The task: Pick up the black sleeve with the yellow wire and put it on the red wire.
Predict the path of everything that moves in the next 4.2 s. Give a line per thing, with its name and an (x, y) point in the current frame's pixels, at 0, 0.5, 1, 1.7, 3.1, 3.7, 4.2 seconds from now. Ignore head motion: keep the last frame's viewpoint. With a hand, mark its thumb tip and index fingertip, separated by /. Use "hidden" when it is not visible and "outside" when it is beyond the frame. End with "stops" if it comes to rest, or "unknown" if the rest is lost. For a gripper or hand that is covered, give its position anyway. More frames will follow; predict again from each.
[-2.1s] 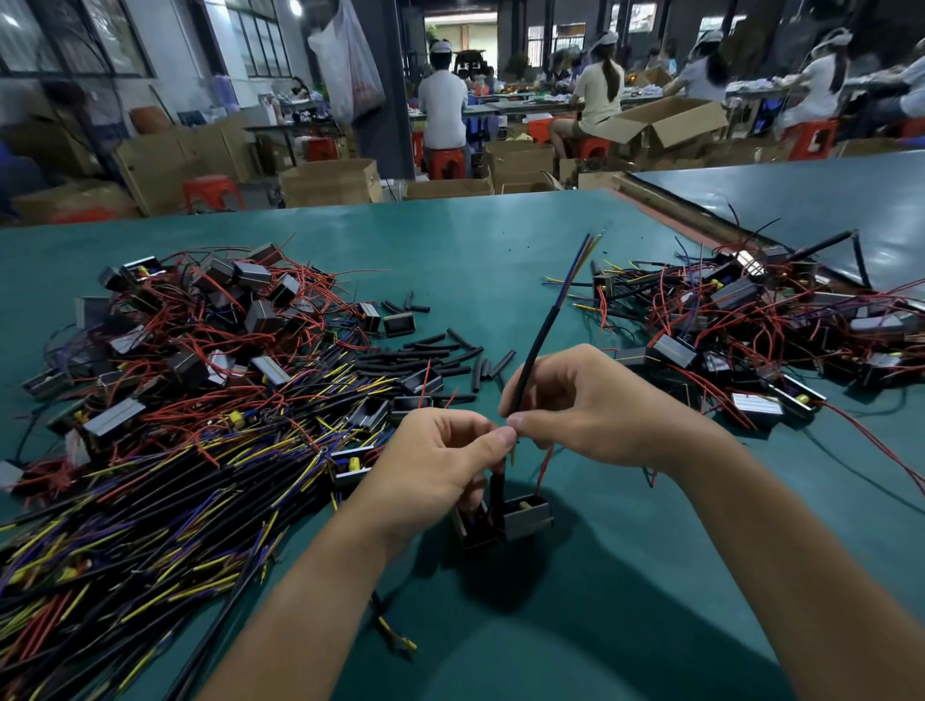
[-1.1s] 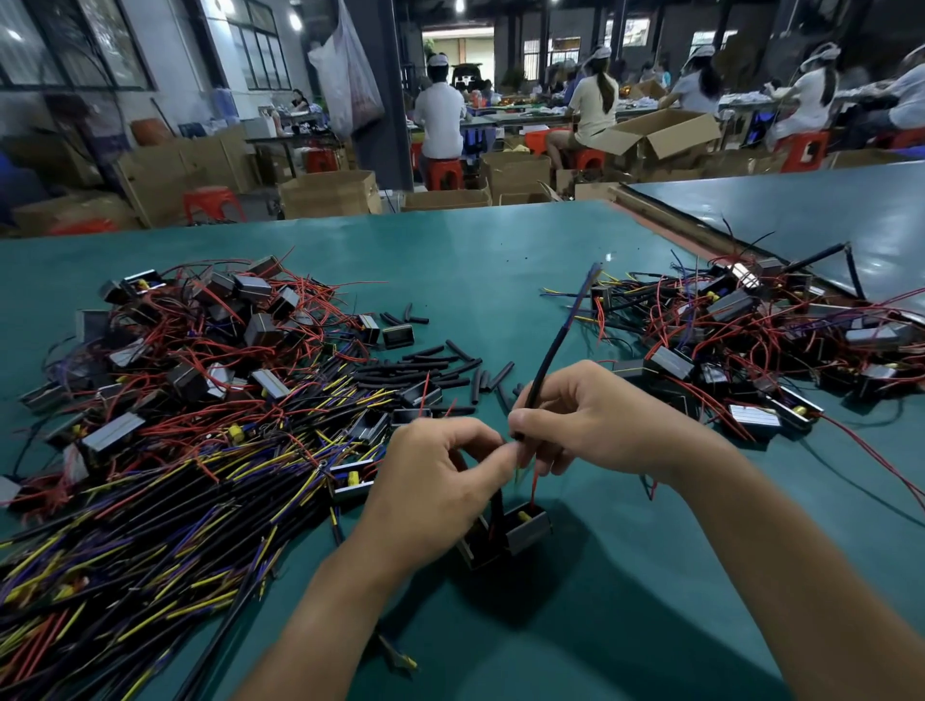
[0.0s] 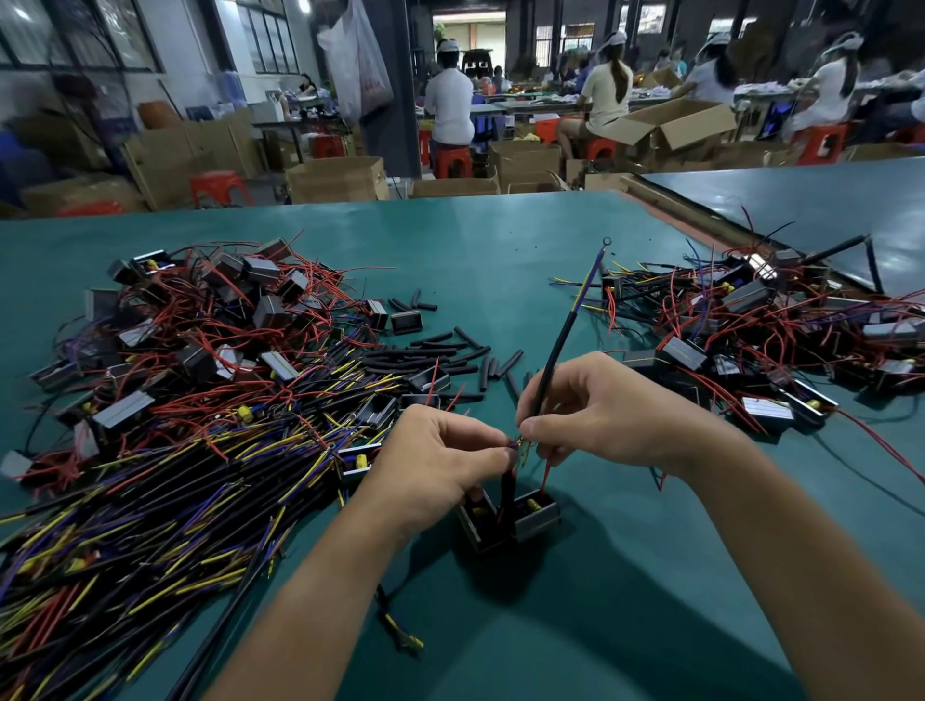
left hand: (512, 457)/(517, 455) (517, 447)/(514, 453) (516, 453)/(521, 460) (513, 450)/(515, 459) (548, 472)/(535, 478) (513, 443)/(519, 448) (525, 446)/(521, 453)
right hand: (521, 425)/(526, 432) (521, 432)/(522, 432) (526, 441)/(523, 448) (524, 443)/(521, 451) (526, 441)/(516, 447) (522, 432)/(520, 439) (521, 435)/(522, 445)

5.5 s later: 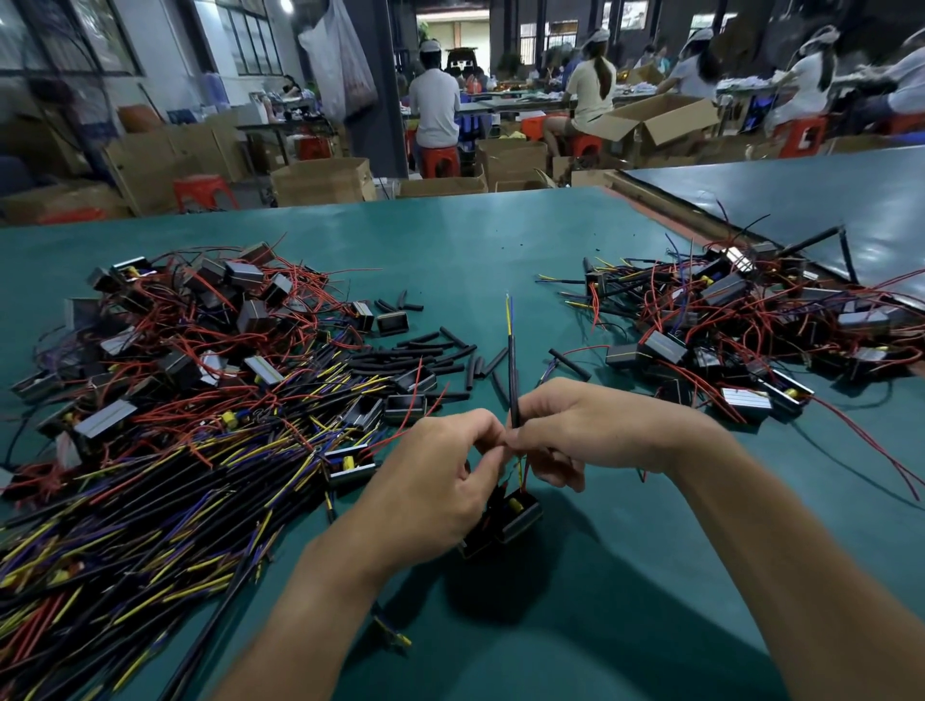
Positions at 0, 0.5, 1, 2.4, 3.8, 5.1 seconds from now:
black-sleeved cable assembly with two metal modules: (515, 409) (512, 390) (515, 402) (519, 405) (520, 388) (467, 391)
left hand: (502, 448)/(499, 462) (504, 436)/(504, 447) (506, 466)/(501, 463) (519, 449)/(538, 461) (509, 435)/(506, 433) (477, 408)/(470, 409)
right hand: (504, 436)/(517, 457) (502, 408)/(516, 433) (507, 428)/(519, 438) (502, 424)/(528, 440) (505, 406)/(511, 403) (481, 464)/(504, 471)

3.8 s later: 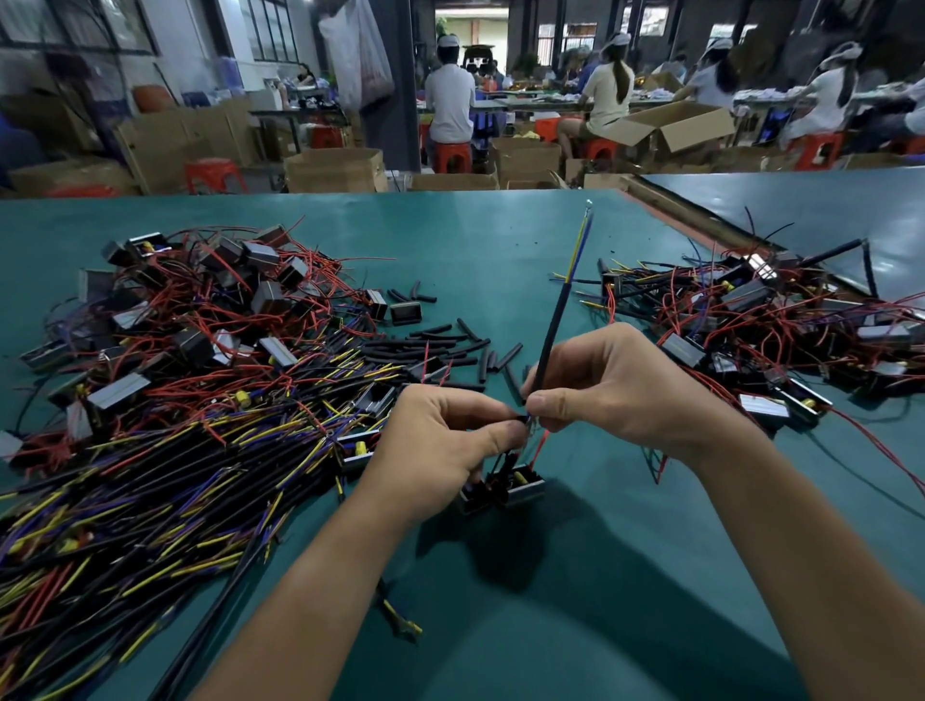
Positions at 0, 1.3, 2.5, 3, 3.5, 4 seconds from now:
black-sleeved cable assembly with two metal modules: (539, 380) (485, 381) (466, 378) (461, 375) (467, 382) (472, 372)
left hand: (525, 427)/(522, 425) (494, 399)/(487, 399) (479, 389)/(483, 395) (472, 385)/(481, 387) (479, 394)/(486, 397) (478, 375)/(490, 402)
right hand: (523, 398)/(528, 396) (496, 454)/(518, 463) (485, 416)/(503, 442) (485, 402)/(496, 416) (483, 412)/(486, 408) (492, 411)/(489, 382)

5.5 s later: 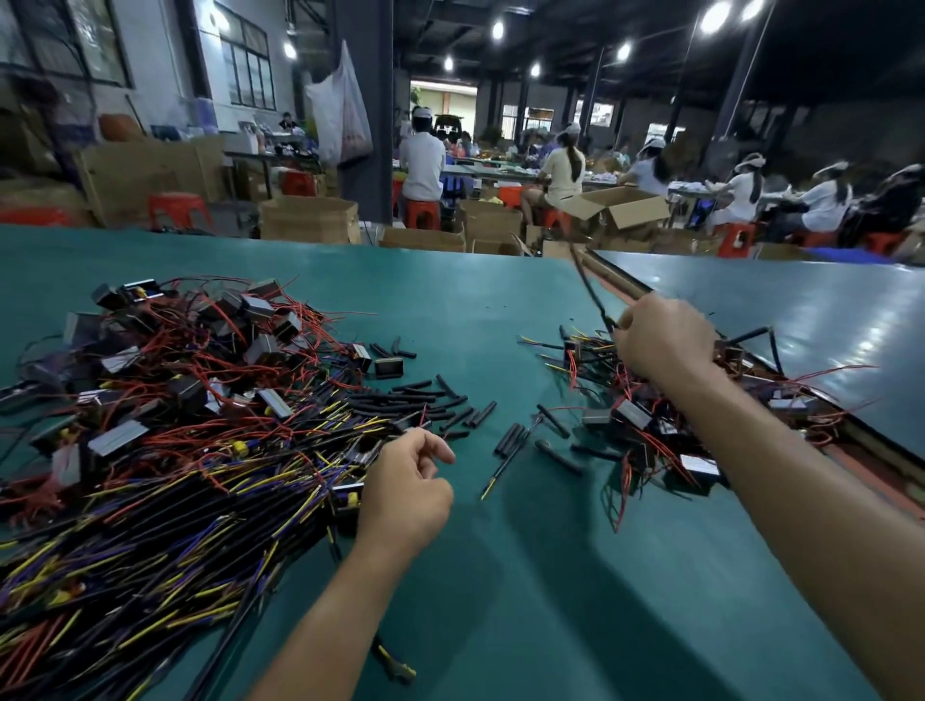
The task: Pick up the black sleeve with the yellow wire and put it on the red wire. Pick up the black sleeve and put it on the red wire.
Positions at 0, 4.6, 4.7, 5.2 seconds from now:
metal module with red and black wires: hidden (362, 521) (363, 507) (407, 436)
metal module with red and black wires: hidden (362, 450) (390, 412) (511, 396)
left hand: (421, 493)/(448, 464) (467, 496)/(468, 502) (472, 493)/(471, 502) (426, 432)/(387, 396)
right hand: (627, 332)/(625, 336) (364, 426)/(368, 436) (400, 398)/(396, 409) (523, 388)/(528, 393)

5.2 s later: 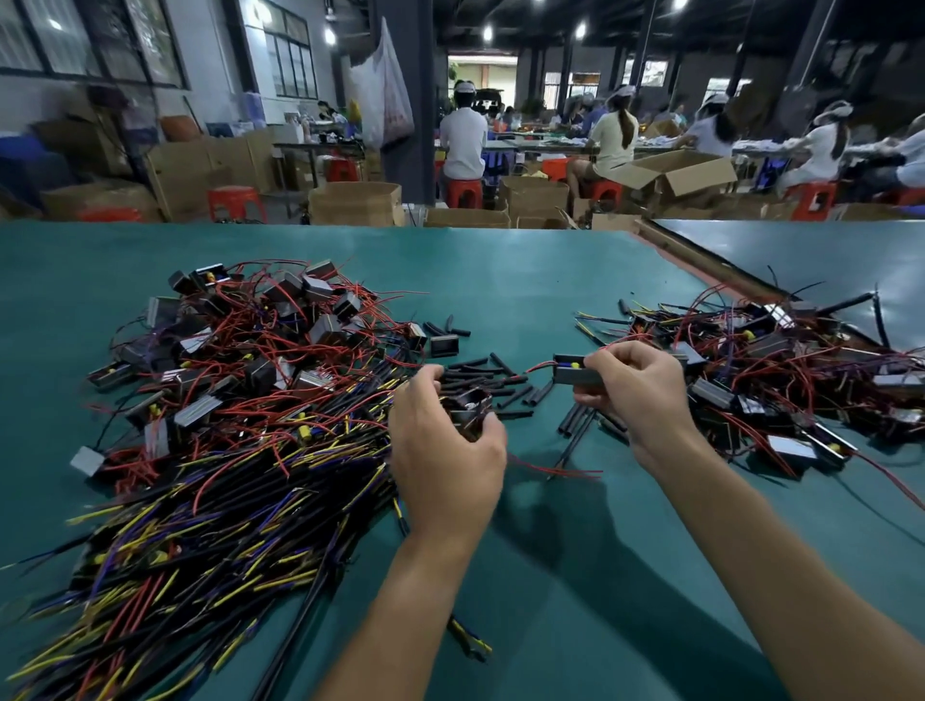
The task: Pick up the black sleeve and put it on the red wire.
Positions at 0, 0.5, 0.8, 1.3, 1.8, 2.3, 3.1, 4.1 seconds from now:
metal module with red and black wires: (470, 412) (513, 484) (549, 520) (549, 517) (541, 528) (535, 522) (530, 521) (522, 522)
metal module with red and black wires: (575, 371) (593, 402) (612, 466) (618, 469) (613, 476) (597, 480) stops
left hand: (489, 409)/(448, 372) (522, 425)/(525, 433) (566, 468)/(559, 463) (550, 451)/(550, 465) (557, 446)/(558, 456) (537, 438)/(544, 450) (531, 417)/(547, 417) (538, 434)/(549, 440)
right hand: (589, 363)/(594, 368) (607, 381)/(611, 388) (616, 430)/(639, 436) (563, 426)/(569, 439) (560, 441)/(555, 433) (557, 449)/(576, 458) (537, 439)/(549, 457) (547, 427)/(548, 436)

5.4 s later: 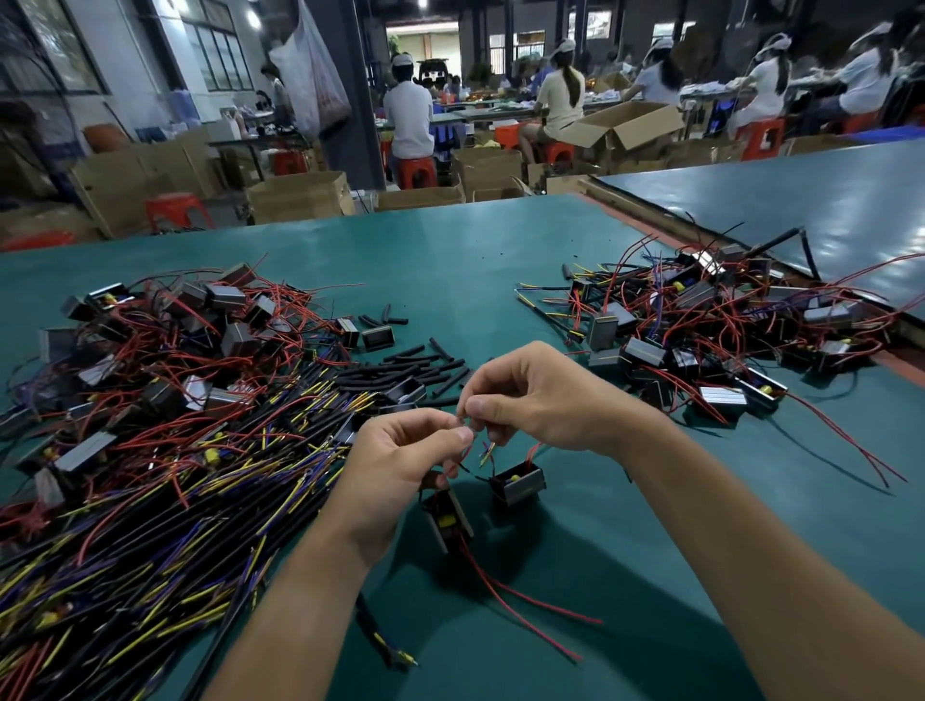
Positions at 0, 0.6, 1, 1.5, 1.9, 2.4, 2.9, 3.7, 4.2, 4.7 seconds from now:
metal module with red and black wires: (447, 519) (448, 522) (445, 521) (448, 516) (461, 525) (445, 529) (439, 531) (457, 511) (463, 501) (464, 502)
left hand: (473, 436)/(475, 440) (473, 434)/(468, 430) (452, 416)/(463, 414) (445, 409)/(464, 410) (449, 423)/(458, 413) (456, 430)/(458, 411) (458, 422)/(454, 404) (444, 413)/(432, 404) (444, 414)/(429, 401) (449, 415)/(451, 415)
right hand: (466, 405)/(462, 420) (468, 423)/(473, 441) (473, 423)/(477, 438) (477, 408)/(476, 420) (474, 401)/(487, 416) (472, 414)/(473, 413) (478, 414)/(476, 425) (468, 399)/(472, 398) (473, 391)/(466, 400) (476, 396)/(480, 413)

